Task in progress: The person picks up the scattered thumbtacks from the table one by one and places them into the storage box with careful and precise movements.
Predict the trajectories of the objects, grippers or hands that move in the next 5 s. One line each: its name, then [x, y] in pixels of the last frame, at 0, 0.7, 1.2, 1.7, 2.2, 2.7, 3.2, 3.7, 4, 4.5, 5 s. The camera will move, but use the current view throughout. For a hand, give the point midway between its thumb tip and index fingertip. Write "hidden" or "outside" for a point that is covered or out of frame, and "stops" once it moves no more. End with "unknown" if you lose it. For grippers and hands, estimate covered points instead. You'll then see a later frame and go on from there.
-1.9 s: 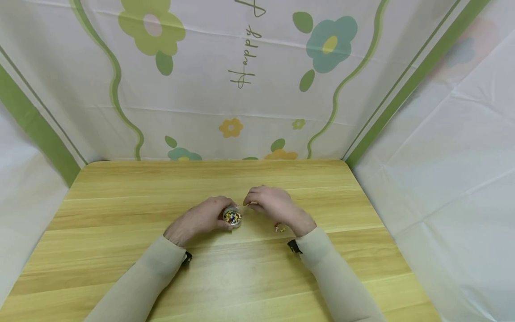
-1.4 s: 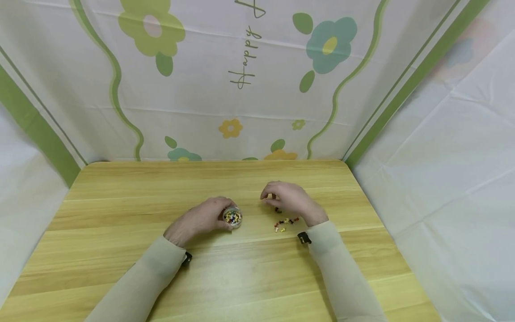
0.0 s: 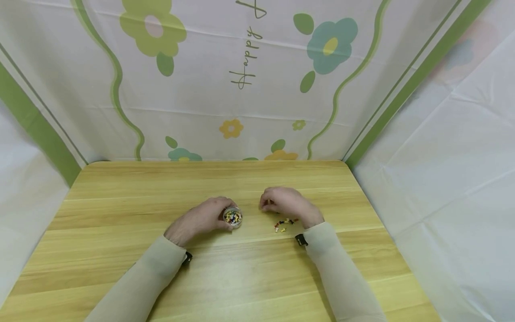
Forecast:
small thumbtack: [262, 209] [243, 214] [231, 213] hidden hidden hidden hidden hidden hidden hidden hidden
white thumbtack: hidden hidden [281, 205] [281, 205] [281, 205] [281, 205] [281, 205] [281, 204] [281, 204] [272, 194] [250, 200]
right hand: [262, 211] [244, 217] [230, 216] [230, 215] [253, 206] [268, 204] [277, 203] [282, 208] [282, 207] [272, 197] [251, 201]

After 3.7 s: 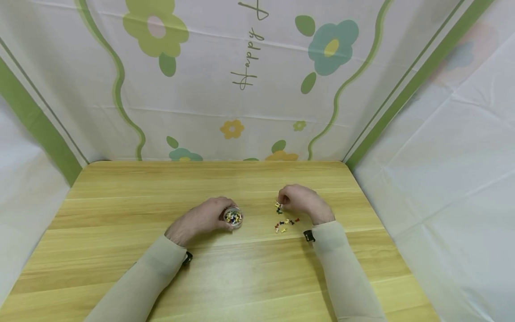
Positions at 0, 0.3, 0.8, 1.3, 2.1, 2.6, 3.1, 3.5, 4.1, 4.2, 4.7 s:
white thumbtack: [282, 205] [282, 205] [272, 195] [251, 200] hidden hidden hidden hidden hidden hidden hidden
pale yellow thumbtack: [277, 204] [277, 204] [277, 204] [277, 204] [277, 204] [277, 204] [277, 204] [277, 204] [275, 202] [273, 201] [260, 200]
right hand: [283, 208] [282, 207] [272, 198] [251, 202] [235, 214] [257, 202] [274, 203] [277, 206] [275, 203] [273, 203] [260, 202]

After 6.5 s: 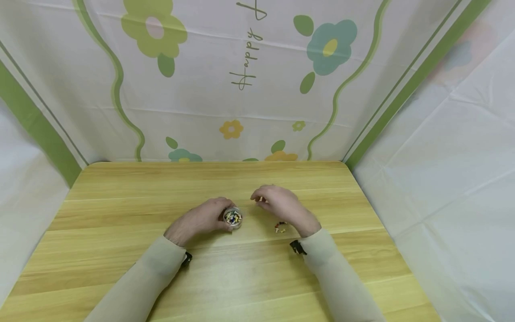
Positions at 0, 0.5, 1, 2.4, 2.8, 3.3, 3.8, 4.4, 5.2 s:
yellow thumbtack: [275, 206] [275, 206] [274, 206] [255, 205] [241, 209] hidden hidden hidden hidden
right hand: [253, 204] [273, 207] [275, 208] [256, 207] [241, 213] [230, 215] [239, 212] [264, 208] [279, 212]

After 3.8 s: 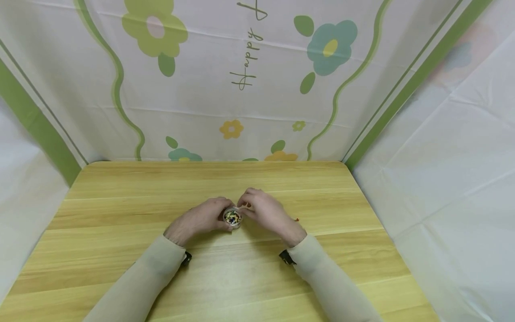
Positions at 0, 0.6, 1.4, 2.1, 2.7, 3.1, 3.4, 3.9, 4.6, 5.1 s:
dark green thumbtack: hidden hidden hidden [276, 210] [266, 206] [259, 204] [247, 208] hidden hidden hidden
right hand: [238, 211] [264, 208] [278, 212] [276, 213] [274, 209] [259, 207] [246, 210] [237, 214] [259, 207] [275, 213]

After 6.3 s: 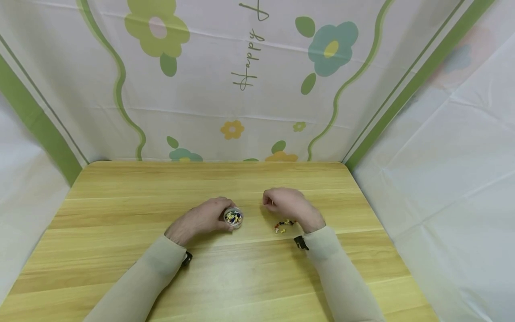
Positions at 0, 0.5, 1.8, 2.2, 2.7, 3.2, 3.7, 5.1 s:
dark blue thumbtack: [264, 207] [243, 210] hidden hidden hidden hidden hidden hidden
dark blue thumbtack: hidden hidden hidden hidden [280, 222] [277, 219] [263, 213] [231, 214]
right hand: [266, 208] [243, 212] [256, 215] [272, 217] [283, 226] [282, 220] [265, 215] [229, 218]

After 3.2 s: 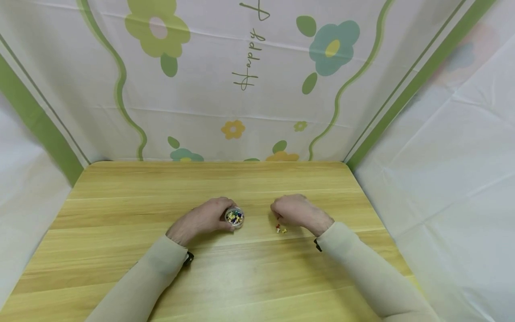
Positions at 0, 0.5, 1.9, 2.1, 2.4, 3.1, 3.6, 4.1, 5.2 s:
dark blue thumbtack: [278, 219] [264, 213] [232, 214] hidden hidden hidden hidden hidden hidden
red thumbtack: [278, 226] [278, 226] hidden hidden hidden hidden [275, 225] [267, 220] [237, 212]
right hand: [283, 221] [266, 215] [230, 218] [230, 218] [239, 217] [270, 222] [279, 227] [272, 221] [236, 214]

